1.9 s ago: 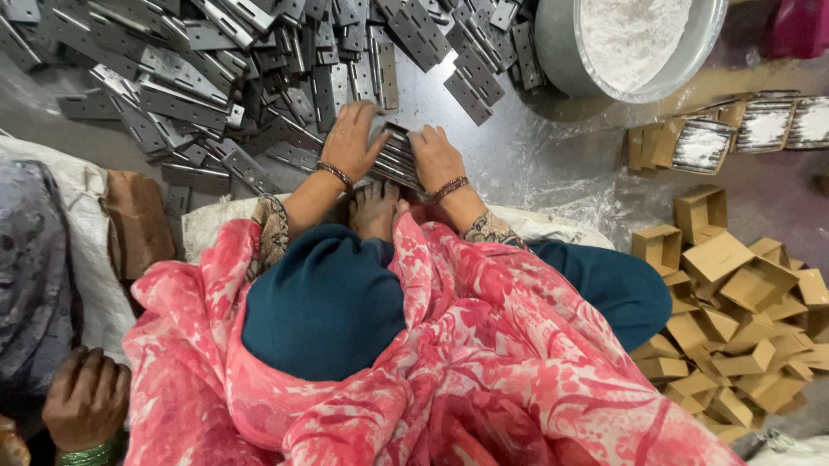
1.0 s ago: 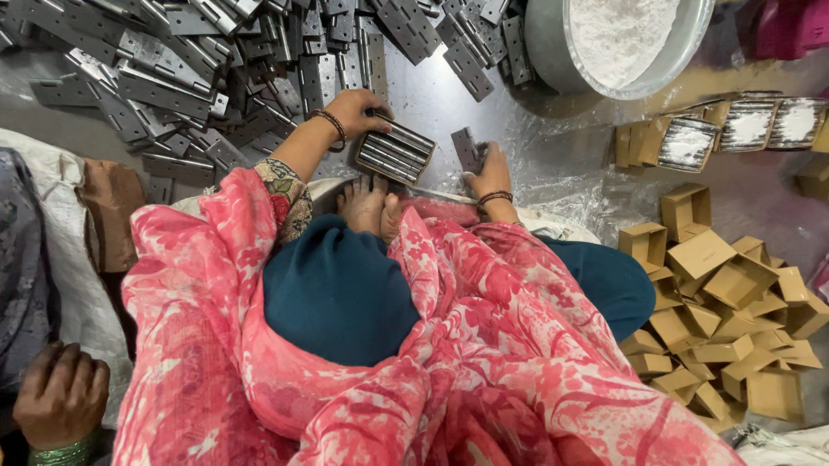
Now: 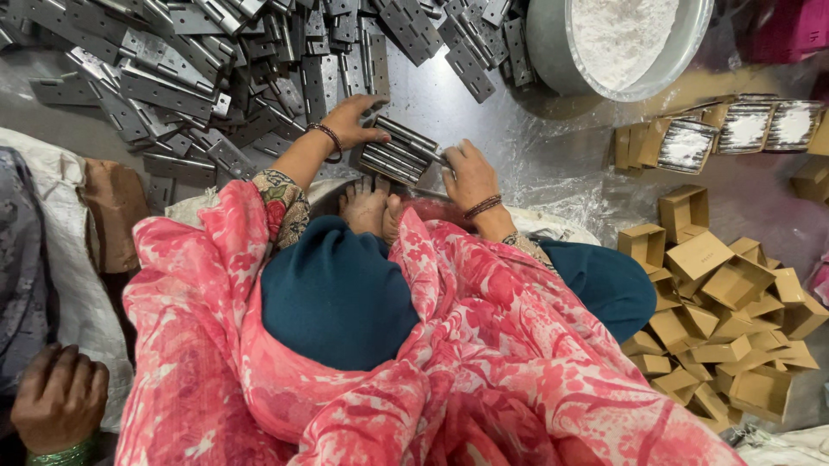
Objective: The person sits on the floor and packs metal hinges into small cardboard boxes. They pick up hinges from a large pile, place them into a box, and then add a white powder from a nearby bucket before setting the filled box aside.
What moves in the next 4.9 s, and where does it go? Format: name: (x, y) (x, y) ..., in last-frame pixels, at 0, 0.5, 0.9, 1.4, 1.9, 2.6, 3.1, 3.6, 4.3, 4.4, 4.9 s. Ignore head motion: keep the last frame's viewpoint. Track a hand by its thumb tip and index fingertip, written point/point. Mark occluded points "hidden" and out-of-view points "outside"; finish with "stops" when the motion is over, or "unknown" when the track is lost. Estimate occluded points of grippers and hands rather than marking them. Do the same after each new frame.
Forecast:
cardboard box full of hinges: (394, 153) (398, 151) (400, 157) (422, 145) (422, 145) (422, 145) (422, 145) hidden hidden hidden hidden
small open cardboard box: (642, 246) (642, 246) (642, 246) (642, 246) (676, 224) (569, 164) (442, 124) (430, 124) (432, 130) (422, 131) (409, 138)
steel hinge: (469, 70) (469, 70) (469, 70) (469, 70) (469, 70) (469, 70) (478, 55) (496, 104) (414, 148) (411, 161) hidden
steel hinge: hidden hidden hidden hidden hidden hidden hidden (479, 30) (479, 30) (479, 30) (460, 40)
left hand: (385, 140)/(386, 101) (384, 136)/(385, 111) (385, 140)/(383, 118) (341, 123)/(337, 115) (330, 108)/(329, 96) (409, 106)/(424, 92) (387, 161)/(403, 149) (392, 158)/(401, 150) (388, 160)/(405, 144) (389, 159)/(407, 143) (389, 167)/(399, 151)
right hand: (444, 170)/(445, 158) (422, 159)/(432, 136) (426, 158)/(432, 143) (530, 148)/(543, 132) (560, 155)/(571, 143) (544, 180)/(538, 171) (481, 85)/(485, 66) (487, 126)/(505, 108) (414, 168)/(415, 159) (424, 152)/(424, 147) (462, 75)/(451, 48)

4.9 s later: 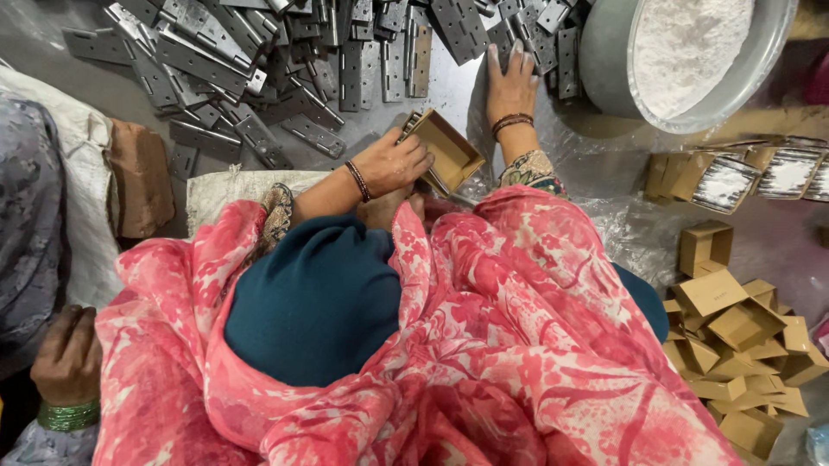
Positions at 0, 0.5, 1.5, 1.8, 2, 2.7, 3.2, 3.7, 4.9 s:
small open cardboard box: (444, 151) (456, 154) (449, 151) (451, 148) (461, 153) (442, 151) (459, 158) (471, 165) (465, 158)
steel hinge: (506, 44) (526, 145) hidden hidden hidden hidden hidden hidden hidden
steel hinge: hidden (542, 39) (519, 135) (504, 125) (439, 159) hidden hidden hidden hidden
steel hinge: (460, 30) (460, 30) (460, 30) (460, 30) (460, 30) (454, 20) (509, 114) (526, 126) (475, 144)
left hand: (417, 171)/(429, 156) (414, 163)/(429, 146) (425, 178)/(456, 161) (420, 175)/(439, 158) (419, 172)/(424, 164) (419, 173)/(423, 164) (425, 170)/(429, 159) stops
right hand: (503, 79)/(495, 49) (516, 154)/(534, 126) (506, 145)/(526, 132) (503, 142)/(505, 132) (443, 162)/(442, 149) (449, 60)/(476, 8) (497, 138)/(516, 118) (536, 147)/(538, 134) (478, 157)/(483, 139)

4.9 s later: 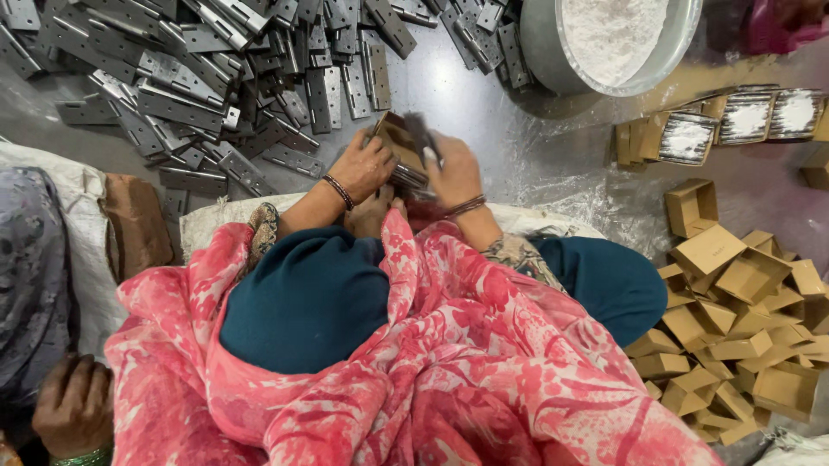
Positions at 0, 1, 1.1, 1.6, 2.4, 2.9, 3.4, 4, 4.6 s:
small open cardboard box: (404, 148) (409, 143) (407, 145) (405, 152) (407, 155) (407, 154) (409, 154) (415, 150) (446, 153)
steel hinge: (422, 137) (404, 164) (403, 168) hidden hidden hidden hidden hidden hidden
steel hinge: (478, 41) (478, 41) (478, 41) (468, 36) (477, 132) (418, 142) (465, 167) (466, 159) (466, 159)
steel hinge: hidden hidden hidden hidden hidden hidden hidden (413, 169) (437, 128)
left hand: (383, 168)/(391, 158) (384, 169)/(400, 149) (385, 169)/(402, 148) (385, 171)/(390, 155) (384, 169)/(395, 154) (394, 180)/(398, 164) (400, 163)/(399, 160) (395, 162)/(405, 151) (422, 146)/(450, 128)
right hand: (431, 151)/(433, 133) (416, 170)/(408, 155) (419, 167)/(412, 156) (461, 76)/(475, 40) (476, 145)/(477, 131) (439, 159)/(439, 138) (475, 172)/(478, 157) (413, 195)/(442, 136) (462, 163)/(453, 138)

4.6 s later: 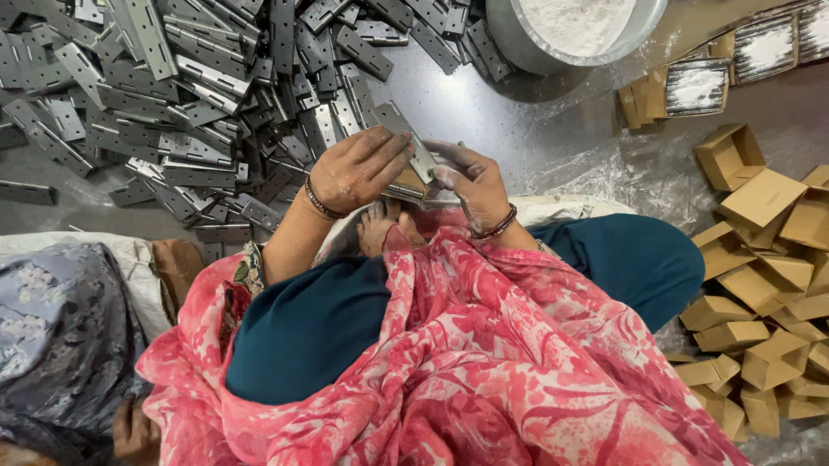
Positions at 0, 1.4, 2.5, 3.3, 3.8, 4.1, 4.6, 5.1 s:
small open cardboard box: (407, 179) (407, 179) (407, 179) (407, 179) (407, 179) (398, 162) (397, 166) (404, 162)
steel hinge: (465, 159) (465, 159) (465, 159) (465, 159) (466, 162) (466, 154) (482, 143) (408, 174)
steel hinge: (407, 142) (424, 142) (438, 167) hidden hidden hidden hidden hidden
left hand: (391, 164)/(411, 142) (393, 145)/(391, 125) (425, 199)/(431, 189) outside (365, 135)/(368, 120) (388, 187)/(391, 164) (383, 187)/(395, 173) (387, 187)/(398, 167)
right hand: (442, 169)/(430, 146) (469, 153)/(466, 127) (462, 147)/(456, 132) (489, 156)/(482, 141) (481, 166)/(487, 145) (467, 176)/(481, 148) (488, 143)/(492, 134) (416, 178)/(415, 172)

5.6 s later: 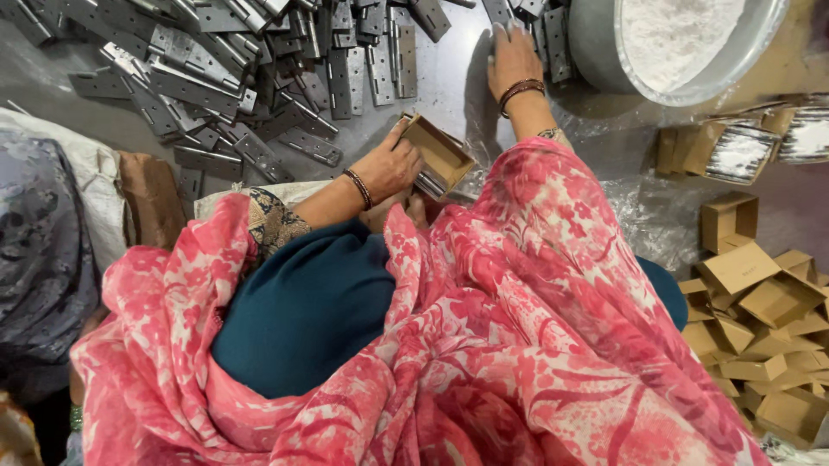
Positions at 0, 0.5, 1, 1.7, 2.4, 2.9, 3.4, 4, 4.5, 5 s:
small open cardboard box: (437, 154) (439, 155) (443, 154) (460, 163) (451, 145) (451, 153) (446, 174) (444, 171) stops
steel hinge: (501, 22) (517, 117) (447, 140) hidden hidden hidden hidden hidden hidden hidden
steel hinge: hidden hidden hidden hidden hidden hidden hidden (491, 172) (485, 166) (516, 155)
steel hinge: hidden hidden hidden hidden hidden hidden (571, 146) (553, 143) stops
left hand: (410, 170)/(411, 161) (414, 170)/(422, 157) (412, 160)/(425, 141) (427, 177)/(446, 157) (421, 183)/(443, 162) (416, 191)/(442, 167) (412, 182)/(438, 167) (411, 177)/(435, 162) (408, 177)/(429, 163) (407, 176)/(432, 157)
right hand: (492, 60)/(497, 28) (511, 138)/(533, 109) (465, 155)/(467, 133) (516, 88)/(502, 76) outside outside (486, 135)/(509, 93) (488, 121)/(511, 85) (475, 182)/(492, 162) (520, 162)/(525, 145)

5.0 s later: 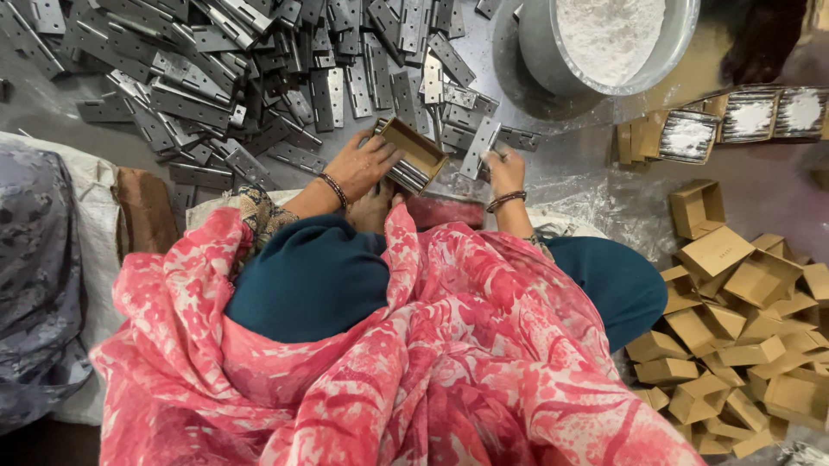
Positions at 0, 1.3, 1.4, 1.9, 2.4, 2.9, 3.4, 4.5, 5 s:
steel hinge: (460, 136) (455, 135) (455, 135) (475, 146) (406, 148) hidden hidden hidden hidden
steel hinge: hidden hidden hidden hidden (476, 146) (470, 149) (405, 138) hidden hidden
steel hinge: (517, 138) (517, 138) (517, 138) (517, 138) (517, 138) (517, 138) (517, 138) (497, 148) (402, 148)
left hand: (376, 169)/(398, 149) (385, 169)/(420, 162) (385, 168)/(416, 161) (378, 169)/(403, 150) (380, 167)/(406, 146) (380, 169)/(404, 148) (379, 169)/(401, 147) (387, 172)/(417, 149) (383, 178)/(399, 161)
right hand: (483, 153)/(487, 139) (454, 155)/(462, 124) (455, 157)/(461, 125) (471, 148)/(472, 147) (435, 158)/(427, 153) (472, 166)/(481, 162) (431, 156)/(432, 149) (491, 151)/(504, 148) (413, 178)/(415, 148)

